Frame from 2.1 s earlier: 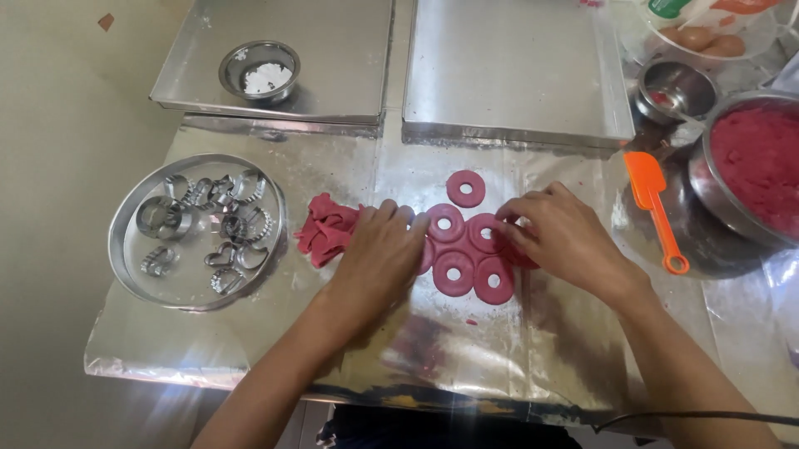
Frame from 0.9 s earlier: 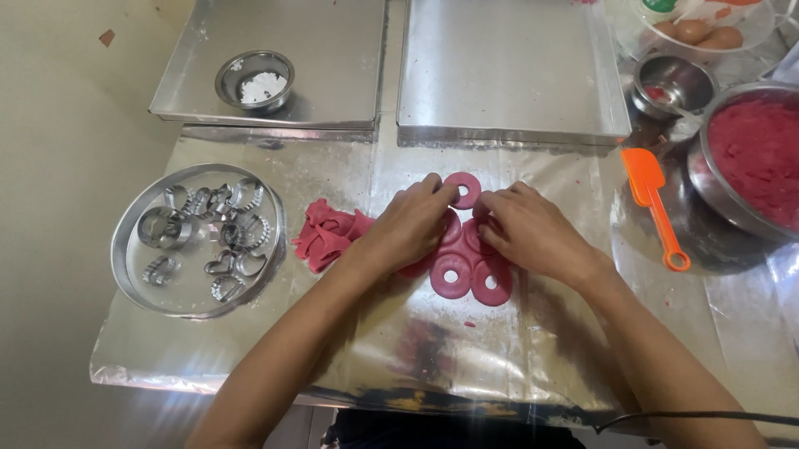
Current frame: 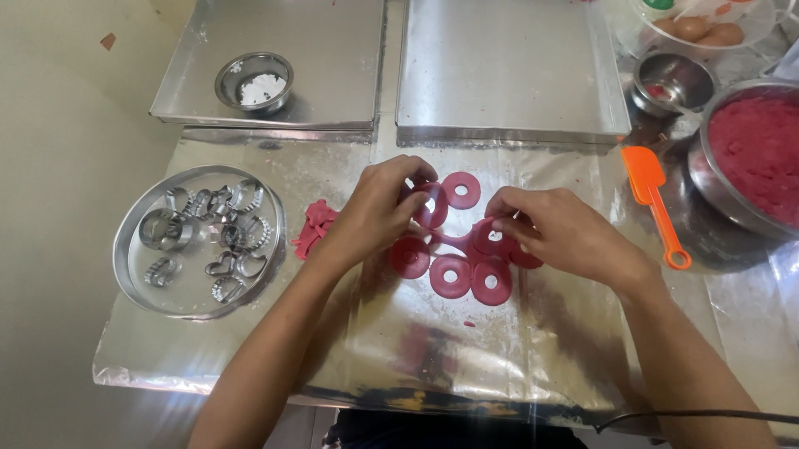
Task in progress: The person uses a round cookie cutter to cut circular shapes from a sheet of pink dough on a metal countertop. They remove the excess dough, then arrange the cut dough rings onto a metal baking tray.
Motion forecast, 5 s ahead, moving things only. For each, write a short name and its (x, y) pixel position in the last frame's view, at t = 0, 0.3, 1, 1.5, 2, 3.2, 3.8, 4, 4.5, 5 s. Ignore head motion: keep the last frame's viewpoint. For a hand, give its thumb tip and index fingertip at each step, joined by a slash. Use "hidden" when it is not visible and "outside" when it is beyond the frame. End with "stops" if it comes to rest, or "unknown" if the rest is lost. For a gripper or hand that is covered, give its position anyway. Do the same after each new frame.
pink dough ring: (429, 205) (407, 184) (395, 198) stops
pink dough ring: (491, 236) (505, 234) (519, 225) (536, 247) (598, 223) (596, 228) (596, 227) (604, 225) (569, 230) (519, 228)
jagged pink dough scrap: (459, 242) (477, 244) (478, 232) (472, 247) (529, 191) (516, 195) stops
left hand: (424, 193)/(435, 178) (403, 171)/(407, 163) (457, 230)/(472, 190) (478, 263)/(479, 254) (529, 192)/(529, 198) (502, 251)/(498, 239) (500, 251)/(504, 243) (517, 229)/(514, 219) (450, 246)/(447, 243) (446, 275)/(457, 266)
right hand: (497, 224)/(497, 226) (504, 225)/(503, 224) (531, 208)/(509, 200) (529, 231)/(515, 228) (582, 206)/(580, 212) (580, 217)/(579, 217) (583, 219)/(579, 220) (591, 215)/(585, 212) (559, 216)/(558, 220) (508, 218)/(509, 219)

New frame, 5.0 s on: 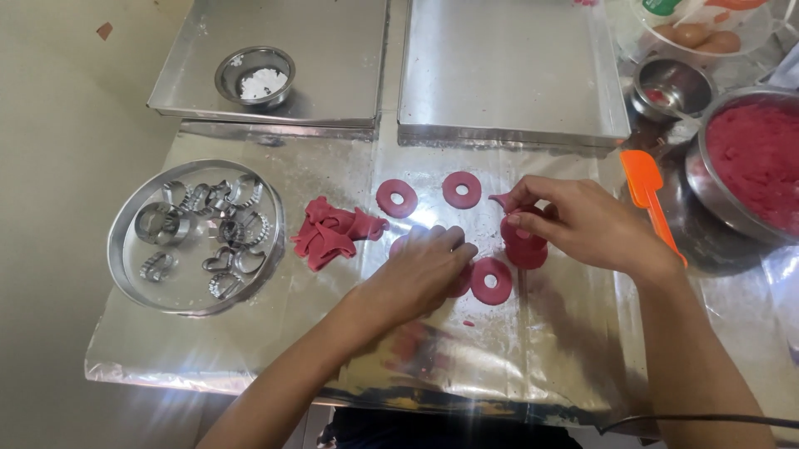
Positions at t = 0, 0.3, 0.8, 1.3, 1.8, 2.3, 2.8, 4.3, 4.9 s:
pink dough ring: (522, 228) (497, 222) (513, 128) (495, 113) (466, 115) (462, 128) stops
pink dough ring: (459, 279) (454, 278) (440, 112) (430, 84) (437, 84) (427, 84) hidden hidden (422, 107)
left hand: (447, 274)/(458, 265) (450, 281)/(463, 262) (441, 119)/(451, 108) (442, 91)/(448, 96) (439, 114)/(442, 119) (428, 95)/(437, 100) (448, 94)/(457, 92) (453, 96)/(463, 97) (406, 151)/(418, 154)
right hand: (511, 218)/(512, 219) (499, 207)/(488, 203) (534, 100)/(513, 95) (495, 81)/(494, 79) (463, 89)/(459, 78) (455, 101)/(448, 90) (461, 99)/(455, 95) (474, 105)/(468, 103) (477, 162)/(471, 164)

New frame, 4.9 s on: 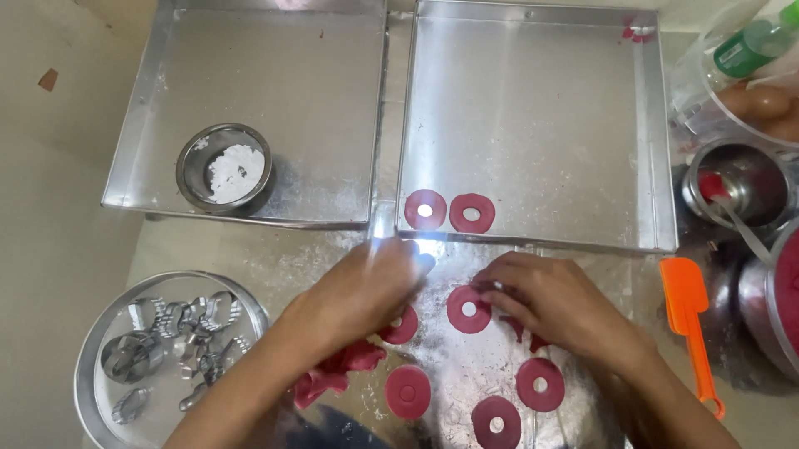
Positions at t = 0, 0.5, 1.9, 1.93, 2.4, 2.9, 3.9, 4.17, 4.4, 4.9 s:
pink dough ring: (468, 309) (465, 312) (519, 218) (518, 218) (521, 219) (529, 223) stops
pink dough ring: (399, 324) (399, 324) (399, 324) (399, 324) (399, 324) (400, 326) (580, 213) (573, 221) stops
left hand: (402, 273)/(416, 277) (360, 326)/(388, 334) (507, 203)/(519, 201) (507, 203)/(519, 201) (494, 212)/(510, 205) (357, 332)/(392, 277) (569, 197)/(585, 186) (564, 209)/(576, 204) (564, 209)/(575, 206) (561, 205)/(577, 195)
right hand: (485, 297)/(479, 289) (468, 314)/(478, 300) (538, 216)/(531, 211) (538, 216)/(531, 210) (547, 215)/(536, 207) (429, 324)/(444, 329) (590, 210)/(587, 194) (581, 219)/(575, 206) (580, 217)/(576, 208) (593, 216)/(593, 206)

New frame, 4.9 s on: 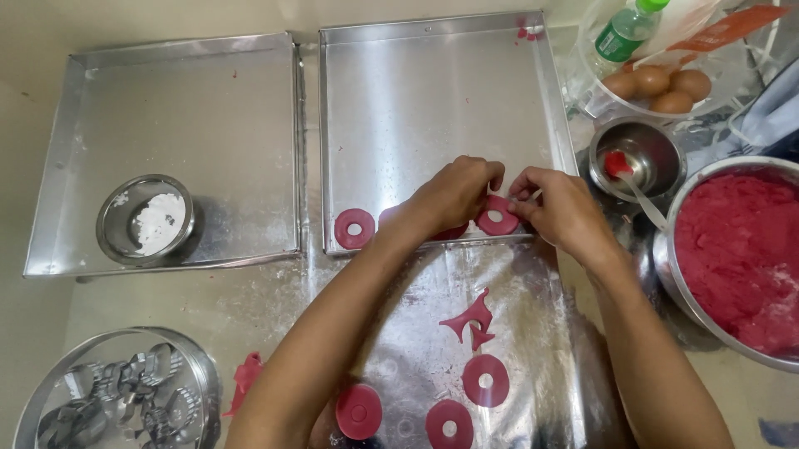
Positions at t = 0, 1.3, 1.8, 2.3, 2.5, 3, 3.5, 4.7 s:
pink dough ring: (486, 380) (490, 385) (498, 387) (548, 204) (546, 208) (542, 212) stops
left hand: (482, 203)/(495, 191) (457, 394)/(476, 382) (483, 393)/(478, 400) (540, 191)/(543, 186) (532, 202)/(545, 196) (533, 203)/(547, 186) (515, 209)/(536, 194) (326, 436)/(347, 395)
right hand: (512, 209)/(511, 199) (490, 391)/(508, 379) (504, 395)/(504, 390) (559, 198)/(559, 190) (563, 202)/(560, 197) (561, 209)/(557, 202) (576, 220)/(562, 218) (374, 418)/(357, 400)

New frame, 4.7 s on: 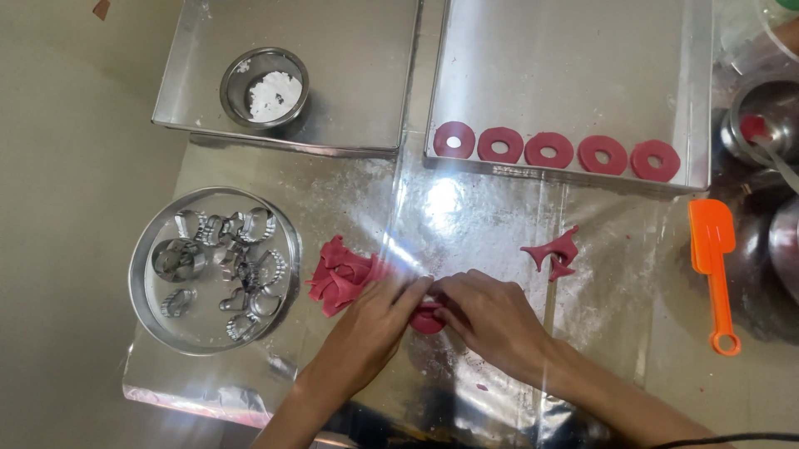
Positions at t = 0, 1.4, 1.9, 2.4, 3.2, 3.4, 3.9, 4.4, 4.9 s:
pink dough ring: (507, 344) (507, 344) (507, 344) (507, 344) (505, 353) (512, 340) (591, 102) (574, 114) (574, 116)
pink dough ring: (427, 316) (484, 104) (481, 108) stops
left hand: (398, 314)/(429, 280) (478, 96)/(489, 87) (469, 107)/(483, 100) (478, 150)/(495, 137) (498, 352)/(504, 341) (521, 353)/(511, 335) (591, 102)/(598, 84) (570, 114)/(574, 102) (565, 109)/(569, 95)
right hand: (443, 312)/(430, 293) (491, 102)/(490, 93) (502, 102)/(503, 90) (526, 160)/(516, 155) (506, 353)/(517, 345) (520, 351)/(521, 340) (606, 106)/(604, 102) (590, 114)/(596, 111) (593, 108)/(607, 106)

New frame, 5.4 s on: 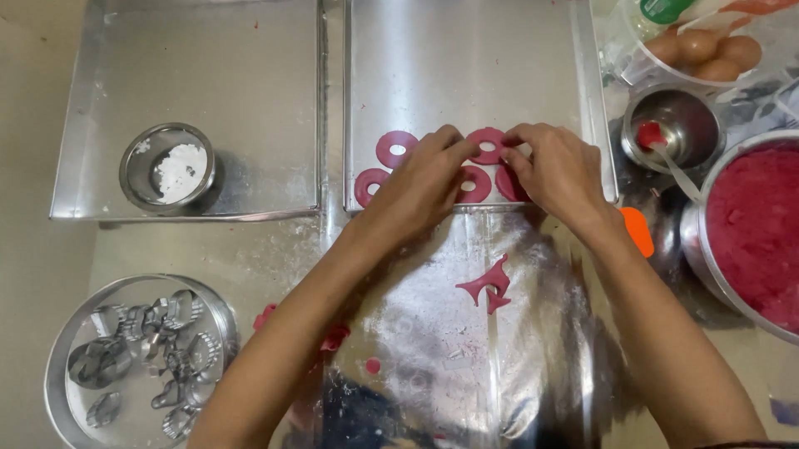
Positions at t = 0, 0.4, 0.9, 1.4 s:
jagged pink dough scrap: (487, 282) (487, 282) (473, 306) (358, 366)
pile of pink dough scraps: (300, 327) (300, 327) (267, 428) (264, 440)
left hand: (459, 176)/(478, 160) (309, 381)/(331, 317) (327, 367)/(295, 320) (311, 367)/(308, 331)
right hand: (509, 151)/(506, 142) (494, 343)/(465, 284) (486, 330)/(483, 310) (369, 388)/(366, 382)

